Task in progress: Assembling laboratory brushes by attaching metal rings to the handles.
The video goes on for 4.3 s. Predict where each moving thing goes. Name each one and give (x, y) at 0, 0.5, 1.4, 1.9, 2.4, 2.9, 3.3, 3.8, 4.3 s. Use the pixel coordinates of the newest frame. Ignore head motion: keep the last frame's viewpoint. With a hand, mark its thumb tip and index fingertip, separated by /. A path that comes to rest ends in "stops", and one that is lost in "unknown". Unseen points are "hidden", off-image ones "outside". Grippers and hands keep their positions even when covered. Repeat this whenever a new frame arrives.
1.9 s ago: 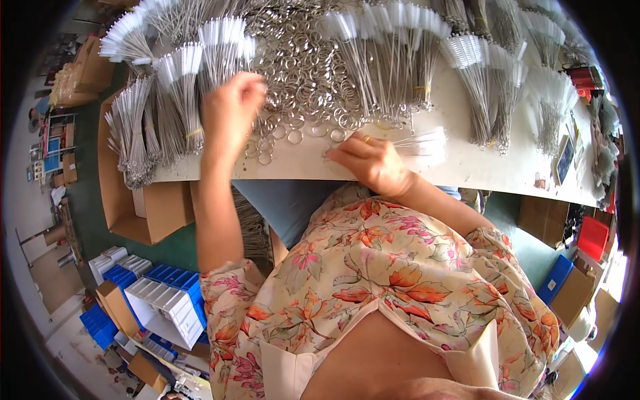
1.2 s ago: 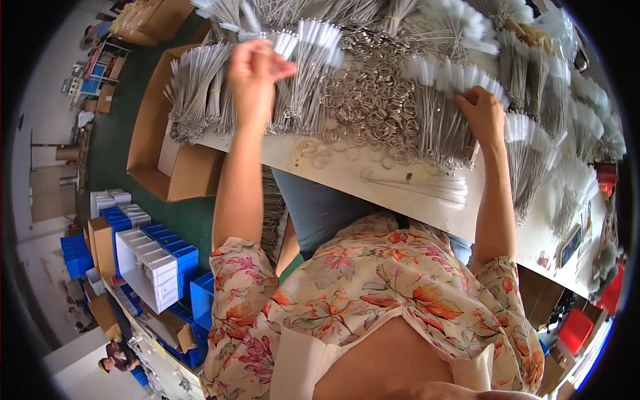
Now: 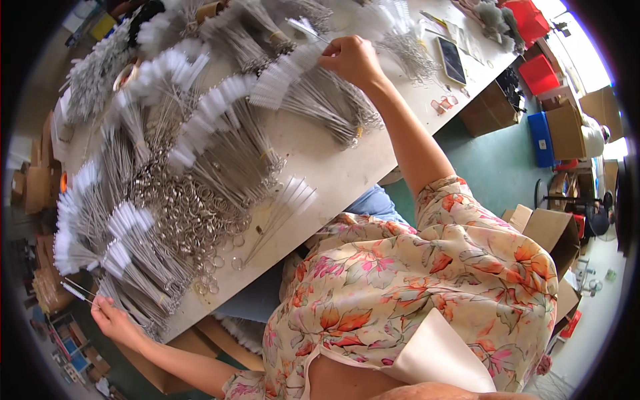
bunch of white-bristled wire brushes: (92, 300) (129, 278) (170, 237) (170, 250) (182, 245) (184, 239) (209, 145) (257, 193) (255, 242)
left hand: (100, 300)/(99, 295) (111, 265)/(115, 251) (171, 232)/(187, 222) (169, 249)/(182, 241) (180, 242)/(191, 234) (184, 232)/(194, 222) (229, 155)/(217, 143) (248, 218)/(215, 212) (237, 251)/(215, 240)
right hand: (318, 59)/(329, 53) (416, 25)/(409, 25) (390, 19)/(395, 16) (412, 29)/(414, 28) (396, 30)/(403, 29) outside (200, 159)/(207, 157) (229, 149)/(219, 164) (236, 245)/(241, 249)

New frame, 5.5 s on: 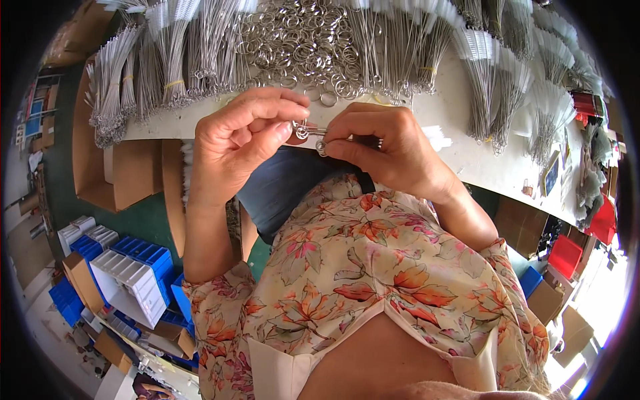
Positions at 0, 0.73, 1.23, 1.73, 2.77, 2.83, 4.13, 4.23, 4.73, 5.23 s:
set of white-bristled wire brushes on a ring: (368, 138) (339, 140) (299, 151) (198, 215) (211, 239) (212, 240) hidden hidden hidden hidden
bunch of white-bristled wire brushes: (365, 147) (326, 104) (306, 127) (213, 186) (213, 238) (214, 239) hidden hidden hidden hidden
left hand: (287, 126)/(298, 113) (303, 101)/(299, 55) (270, 97)/(279, 79) (167, 184)/(183, 166) (241, 224)/(240, 222) (243, 226)/(240, 224) (140, 211)/(134, 212) (87, 174)/(81, 171) outside unknown
right hand: (336, 149)/(336, 145) (331, 86)/(326, 88) (320, 121)/(315, 115) (218, 181)/(215, 170) (252, 154)/(250, 154) (252, 152)/(249, 153) (271, 161)/(268, 160) (283, 140)/(280, 138) outside outside

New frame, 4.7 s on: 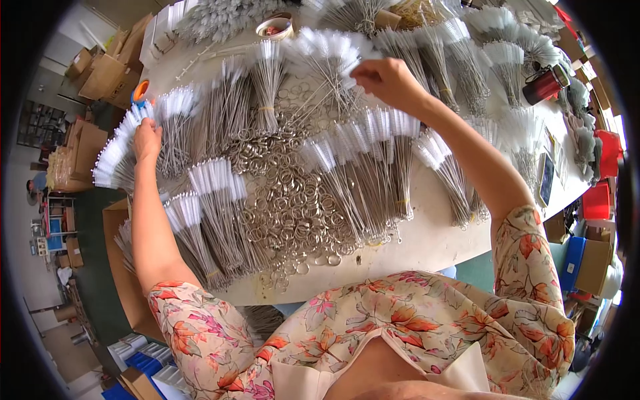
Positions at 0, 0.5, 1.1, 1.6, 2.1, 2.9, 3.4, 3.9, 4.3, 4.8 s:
set of white-bristled wire brushes: hidden (119, 118) (191, 109) (192, 92) (207, 183) (277, 183) (351, 255) (457, 206) (427, 253) (394, 241)
left hand: (154, 125)/(150, 124) (130, 110)/(128, 111) (212, 106)/(211, 109) (196, 96)/(200, 101) (204, 193)/(215, 188) (304, 197)/(313, 186) (367, 215)/(367, 206) (375, 265)/(375, 255) (348, 264)/(352, 260) (279, 208)/(274, 209)
right hand: (356, 77)/(352, 76) (325, 70)/(330, 64) (410, 28)/(413, 26) (415, 56)/(415, 50) (458, 18)/(457, 19) (493, 12)/(483, 11) (393, 182)/(372, 179) (429, 225)/(430, 224) (388, 267)/(387, 271) (367, 245)/(365, 242)

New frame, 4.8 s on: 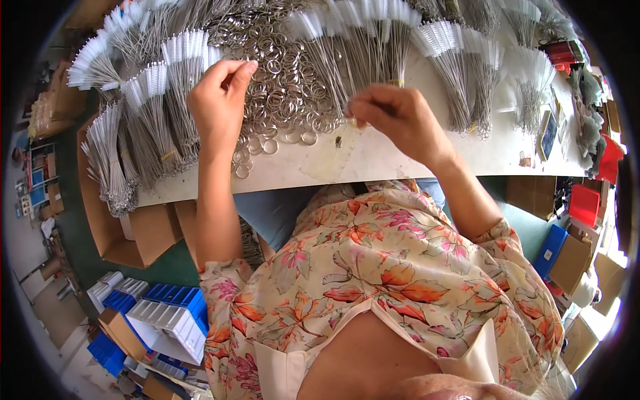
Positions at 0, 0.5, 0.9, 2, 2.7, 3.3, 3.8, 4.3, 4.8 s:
set of white-bristled wire brushes: (390, 112) (346, 107) (335, 103) (271, 126) (276, 133) (258, 121) (257, 123) (284, 135) (348, 131)
metal ring: (247, 62) (271, 97) (259, 125) (260, 127) (257, 130) (251, 121) (250, 124) (262, 132) (271, 129)
left hand: (253, 67)/(247, 71) (260, 100)/(260, 76) (253, 136)/(250, 103) (253, 142)/(243, 106) (256, 139)/(243, 112) (244, 139)/(229, 110) (250, 142)/(236, 112) (258, 145)/(250, 120) (271, 144)/(262, 114)
right hand: (356, 110)/(352, 112) (288, 129)/(284, 118) (289, 149)/(279, 143) (274, 131)/(262, 134) (283, 127)/(281, 141) (265, 126)/(260, 127) (263, 123)/(256, 124) (290, 145)/(283, 138) (296, 125)/(281, 121)

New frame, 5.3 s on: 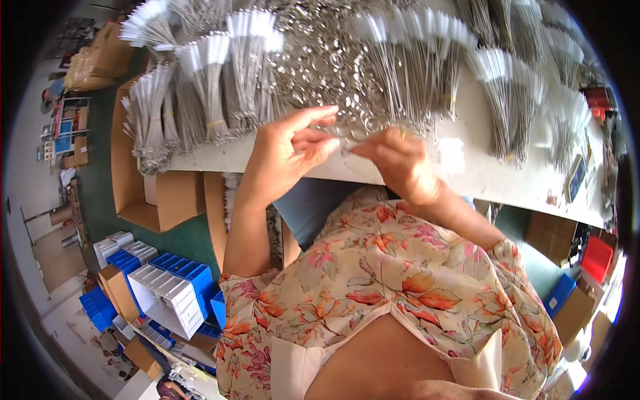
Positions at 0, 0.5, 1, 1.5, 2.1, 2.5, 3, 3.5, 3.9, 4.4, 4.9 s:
metal ring: (340, 146) (345, 159) stops
bunch of white-bristled wire brushes: hidden hidden hidden hidden hidden (123, 108) (279, 93) (468, 49) (433, 145) (425, 140) (524, 187)
left hand: (322, 130)/(323, 105) (232, 52)/(223, 58) (171, 94)/(165, 102) (167, 106)/(163, 116) (158, 112)/(159, 118) (131, 110)/(130, 102) (273, 81)/(292, 75) (447, 80)/(455, 57) (436, 122)/(447, 107) (418, 186)/(421, 95) (359, 153)/(349, 138)
right hand: (378, 154)/(361, 145) (401, 64)/(401, 59) (403, 38)/(401, 39) (553, 144)/(553, 147) (578, 122)/(580, 127) unknown

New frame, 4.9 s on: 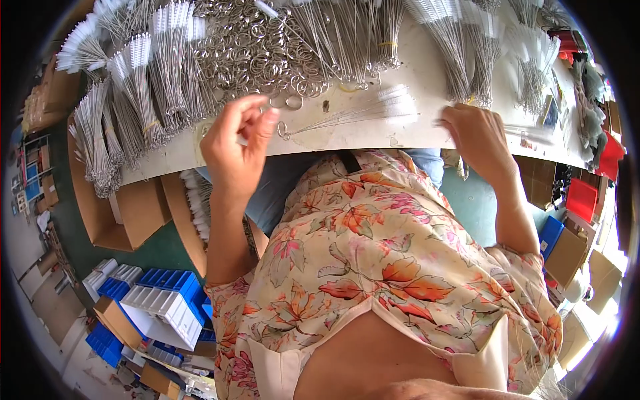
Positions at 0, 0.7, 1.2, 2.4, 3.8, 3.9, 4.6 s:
set of white-bristled wire brushes: (350, 115) (346, 116) (313, 108) (296, 138) (186, 246) (195, 237) hidden
metal ring: (283, 130) (272, 121) (275, 88) (249, 91) hidden hidden hidden
bunch of white-bristled wire brushes: (495, 130) (336, 132) (294, 79) (280, 108) (185, 248) (194, 240) hidden
left hand: (290, 121)/(277, 108) (254, 119)/(260, 102) (271, 101)/(247, 61) (231, 86)/(246, 73) (193, 212)/(196, 210) (206, 209)/(208, 208) (245, 219)/(245, 218)
right hand: (438, 127)/(439, 124) (305, 139)/(299, 133) (301, 71)/(294, 85) (280, 96)/(279, 96) (275, 152)/(277, 152) stops

